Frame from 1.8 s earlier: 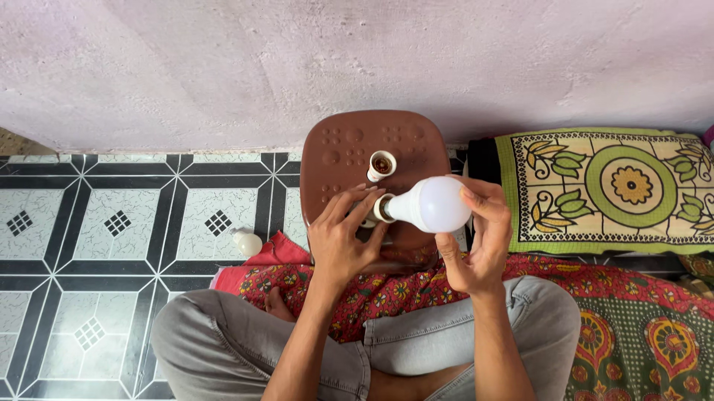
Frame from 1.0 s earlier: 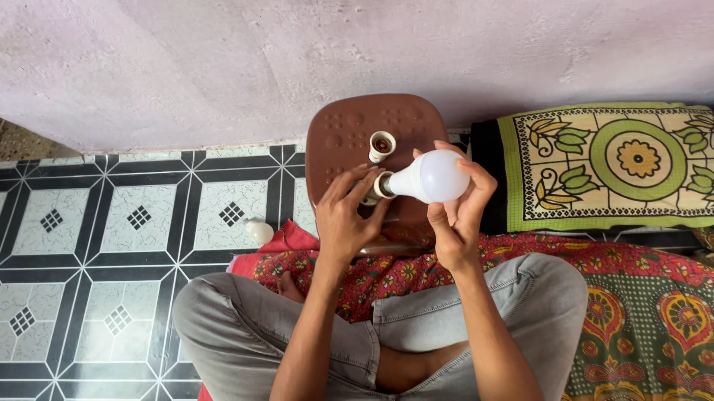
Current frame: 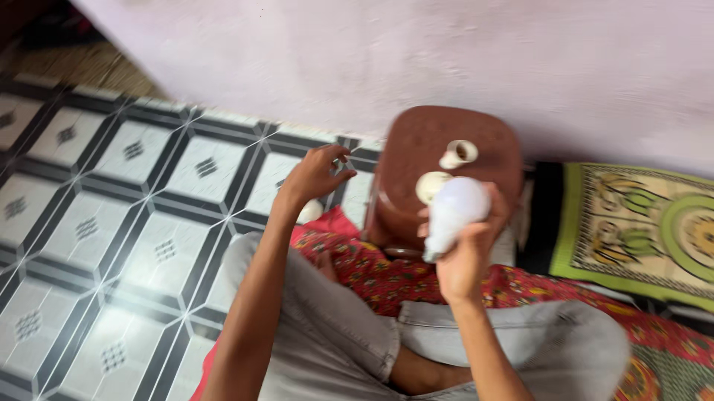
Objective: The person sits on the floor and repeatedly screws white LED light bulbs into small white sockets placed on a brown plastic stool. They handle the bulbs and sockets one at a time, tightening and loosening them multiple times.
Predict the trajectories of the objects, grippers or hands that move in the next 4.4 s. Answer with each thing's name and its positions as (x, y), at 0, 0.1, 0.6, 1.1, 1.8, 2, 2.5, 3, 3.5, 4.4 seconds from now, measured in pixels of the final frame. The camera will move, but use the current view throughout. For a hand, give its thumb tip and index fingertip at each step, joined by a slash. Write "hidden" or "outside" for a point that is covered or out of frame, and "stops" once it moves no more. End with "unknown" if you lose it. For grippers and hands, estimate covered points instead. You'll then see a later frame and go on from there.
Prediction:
large white LED bulb: (455, 214) (381, 210) (339, 187) (335, 187) (338, 195) stops
small cream light bulb: (310, 211) (310, 211) (317, 172) (325, 129) (420, 191) (512, 185) (520, 133) (496, 119) (489, 117) (490, 121)
left hand: (353, 174)/(347, 156) (328, 173)/(317, 159) (339, 182)/(333, 181) (338, 140)/(322, 139) (402, 217)/(434, 176) (439, 176)/(453, 150) (474, 151)/(484, 115) (474, 151)/(480, 113) (473, 155)/(479, 118) (472, 154)/(475, 121)
right hand: (485, 227)/(490, 184) (381, 219)/(402, 182) (335, 200)/(339, 167) (336, 201)/(347, 169) (452, 203)/(441, 176) (543, 211)/(550, 184) (509, 143)/(542, 113) (488, 136)/(519, 91) (487, 134)/(499, 94) (490, 143)/(487, 105)

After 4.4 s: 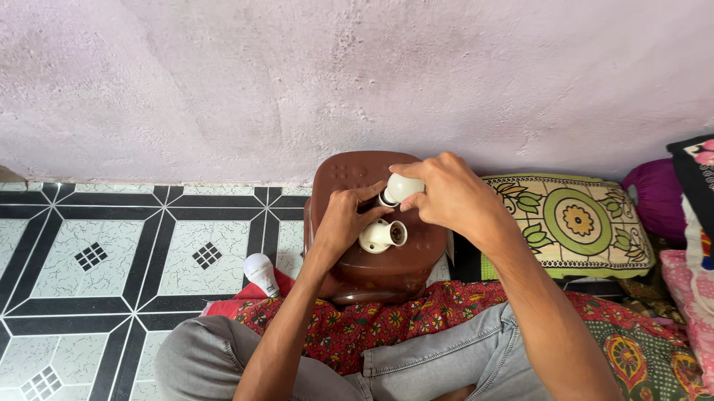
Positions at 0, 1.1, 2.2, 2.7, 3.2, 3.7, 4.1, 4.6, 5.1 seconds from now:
left hand: (390, 210)/(383, 180) (394, 208)/(388, 178) (396, 208)/(386, 179) (395, 208)/(385, 179) (397, 207)/(393, 184) (394, 210)/(385, 177) (395, 211)/(385, 180) (390, 210)/(382, 179) (370, 196)/(368, 176)
right hand: (407, 204)/(393, 171) (413, 199)/(404, 159) (411, 194)/(399, 161) (408, 196)/(394, 162) (389, 188)/(411, 176) (387, 200)/(393, 146) (404, 196)/(398, 161) (397, 197)/(406, 148) (407, 201)/(420, 153)

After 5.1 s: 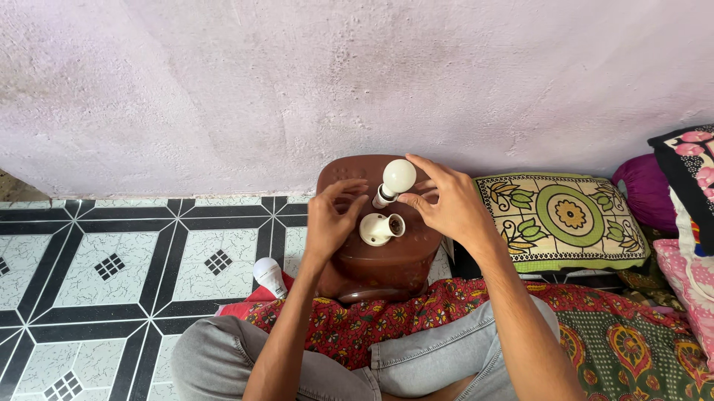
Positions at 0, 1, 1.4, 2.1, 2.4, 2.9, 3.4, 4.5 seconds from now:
large white LED bulb: (269, 276) (267, 269) (260, 287) (449, 226) (443, 229) (441, 233) stops
left hand: (365, 198)/(362, 180) (234, 242)/(213, 232) (245, 232)/(227, 220) (401, 255)/(385, 219) (398, 250)/(393, 224) stops
right hand: (398, 199)/(407, 156) (264, 285)/(255, 259) (256, 305)/(253, 276) (435, 242)/(493, 223) (429, 249)/(479, 225) (438, 262)/(475, 229) (439, 250)/(458, 219) (433, 249)/(457, 220)

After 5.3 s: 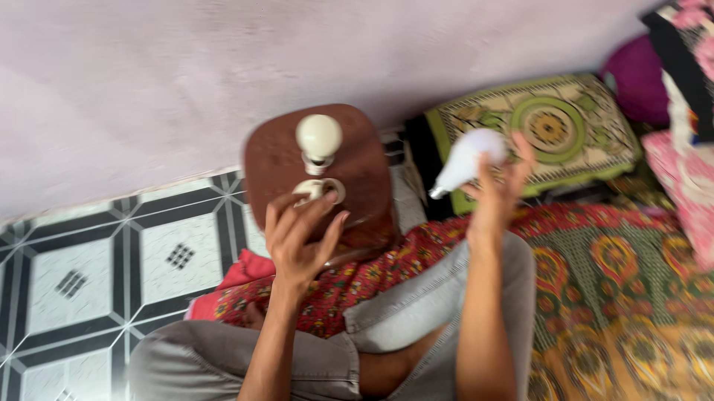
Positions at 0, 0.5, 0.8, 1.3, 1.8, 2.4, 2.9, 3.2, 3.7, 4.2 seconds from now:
large white LED bulb: (470, 159) (422, 188) (417, 191) hidden hidden hidden hidden hidden hidden hidden
small cream light bulb: (318, 137) (318, 137) (318, 137) (318, 137) (308, 148) (315, 141) (319, 143) (347, 153) (352, 177) (345, 189)
left hand: (342, 212)/(329, 194) (440, 244)/(447, 222) (440, 242)/(442, 219) (411, 234)/(420, 227) (282, 184)/(294, 149) (301, 183)/(296, 152) (297, 180)/(291, 148) (300, 181)/(290, 140) (306, 222)/(295, 184) (309, 218)/(302, 187)
right hand: (483, 160)/(512, 141) (416, 195)/(429, 173) (411, 201)/(424, 177) (426, 173)/(426, 163) (301, 156)/(307, 118) (292, 157)/(297, 122) (302, 159)/(308, 123) (336, 170)/(352, 135) (347, 197)/(360, 174) (343, 209)/(335, 196)

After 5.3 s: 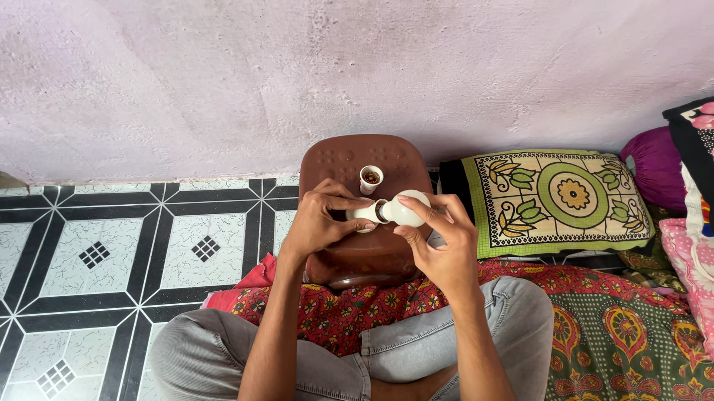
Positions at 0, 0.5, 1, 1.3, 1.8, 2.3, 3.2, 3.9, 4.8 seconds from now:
large white LED bulb: hidden hidden hidden (440, 251) (440, 251) (440, 251) (467, 233) (423, 195) (429, 209)
small cream light bulb: (407, 208) (405, 197) (427, 189) (385, 224) (235, 268) hidden hidden (266, 263) (266, 263)
left hand: (371, 228)/(371, 199) (370, 225)/(369, 195) (369, 218)/(366, 192) (322, 207)/(321, 192) (228, 255)/(222, 250) (284, 243)/(271, 238) (356, 237)/(344, 218) (383, 229)/(367, 213) (376, 227)/(362, 212)
right hand: (393, 229)/(403, 198) (409, 216)/(404, 191) (431, 204)/(439, 177) (401, 238)/(403, 196) (225, 325)/(231, 275) (421, 289)/(430, 290) (451, 240)/(493, 217) (409, 218)/(456, 175) (430, 235)/(463, 194)

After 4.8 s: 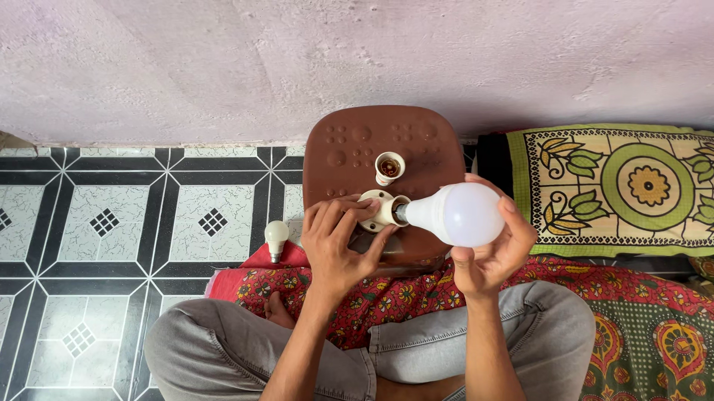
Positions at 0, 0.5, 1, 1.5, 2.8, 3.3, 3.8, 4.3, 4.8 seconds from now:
large white LED bulb: (457, 215) (453, 216) (456, 215) (448, 213) (481, 219) (371, 244) (242, 228) (249, 218) (255, 224)
left hand: (390, 226)/(373, 208) (393, 226)/(374, 207) (392, 227)/(373, 206) (389, 226)/(374, 206) (394, 233)/(374, 207) (240, 204)/(238, 194) (182, 207)/(177, 205) (178, 205)/(165, 200) (196, 199)/(182, 193)
right hand: (454, 251)/(505, 202) (471, 268)/(502, 206) (471, 252)/(497, 215) (445, 245)/(482, 209) (484, 252)/(539, 213) (397, 255)/(400, 199) (222, 235)/(229, 211) (238, 226)/(237, 200) (276, 254)/(277, 230)

